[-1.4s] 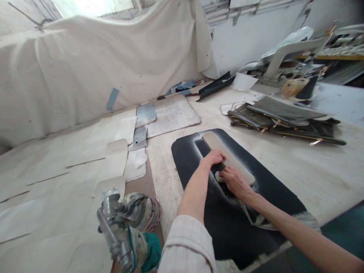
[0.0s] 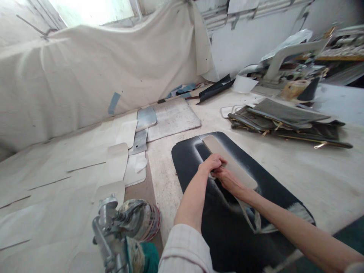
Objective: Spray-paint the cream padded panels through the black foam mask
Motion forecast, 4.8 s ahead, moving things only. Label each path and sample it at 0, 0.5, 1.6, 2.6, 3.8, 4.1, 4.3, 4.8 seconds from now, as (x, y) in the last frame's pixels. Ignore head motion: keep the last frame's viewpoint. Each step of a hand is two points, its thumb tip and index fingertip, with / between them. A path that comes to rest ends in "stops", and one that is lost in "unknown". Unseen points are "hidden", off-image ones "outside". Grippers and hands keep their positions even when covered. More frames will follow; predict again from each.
whitish cloth rag: (242, 205) (241, 205) (245, 213) (252, 207) (247, 201) (240, 208) (246, 211) (235, 206)
right hand: (221, 176)/(213, 180) (221, 178)/(214, 180) (221, 187)/(216, 192) (233, 201)/(222, 206) (226, 198)/(220, 201) (242, 205)/(233, 207) (225, 179)/(218, 181) (213, 172)/(207, 173)

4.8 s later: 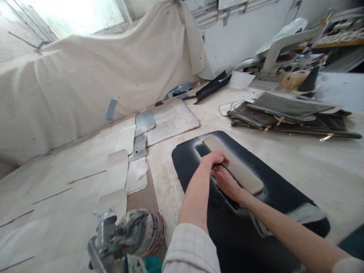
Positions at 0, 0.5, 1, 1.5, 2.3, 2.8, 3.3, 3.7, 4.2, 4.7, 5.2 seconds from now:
whitish cloth rag: (241, 209) (250, 212) (245, 212) (243, 216) (254, 206) (270, 216) (270, 218) (270, 215) (272, 218) (263, 220) (275, 227)
left hand: (226, 160)/(228, 162) (225, 163)/(228, 163) (223, 163)/(228, 163) (218, 163)/(228, 163) stops
right hand: (216, 175)/(209, 176) (222, 181)/(214, 184) (219, 179)/(211, 182) (223, 187)/(211, 186) (227, 203)/(225, 206) (246, 210)/(239, 214) (255, 221)/(241, 221) (249, 211)/(235, 210) (252, 213)/(239, 216) (262, 229)/(254, 237) (280, 232)/(264, 232)

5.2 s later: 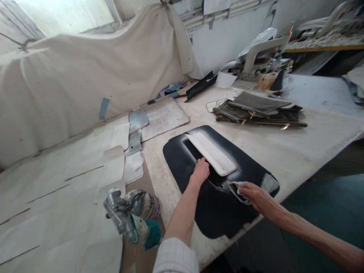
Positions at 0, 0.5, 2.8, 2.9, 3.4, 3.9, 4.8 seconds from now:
whitish cloth rag: (241, 192) hidden (338, 200) (338, 200) (338, 200) (338, 200) hidden
left hand: (209, 169)/(209, 169) (211, 168)/(210, 167) (322, 244)/(305, 234) outside/(359, 229) outside (244, 226)/(231, 211) (251, 187)/(251, 194)

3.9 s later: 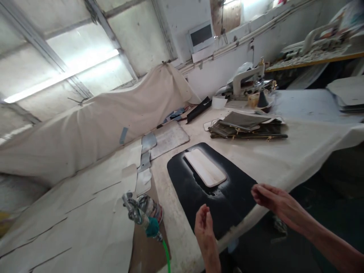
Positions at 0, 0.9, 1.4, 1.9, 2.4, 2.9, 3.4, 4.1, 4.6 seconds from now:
left hand: (210, 213)/(207, 206) (206, 181)/(207, 187) (184, 228)/(191, 239) (189, 221)/(194, 226) (179, 197)/(173, 194) (178, 189)/(174, 184) (180, 189)/(174, 183) (177, 190)/(175, 186) (198, 173)/(199, 169)
right hand: (246, 188)/(245, 193) (206, 184)/(203, 177) (207, 177)/(204, 169) (209, 175)/(204, 170) (215, 170)/(212, 168) (210, 173)/(206, 170) (205, 180)/(201, 180) (209, 178)/(201, 182) (211, 181)/(203, 182)

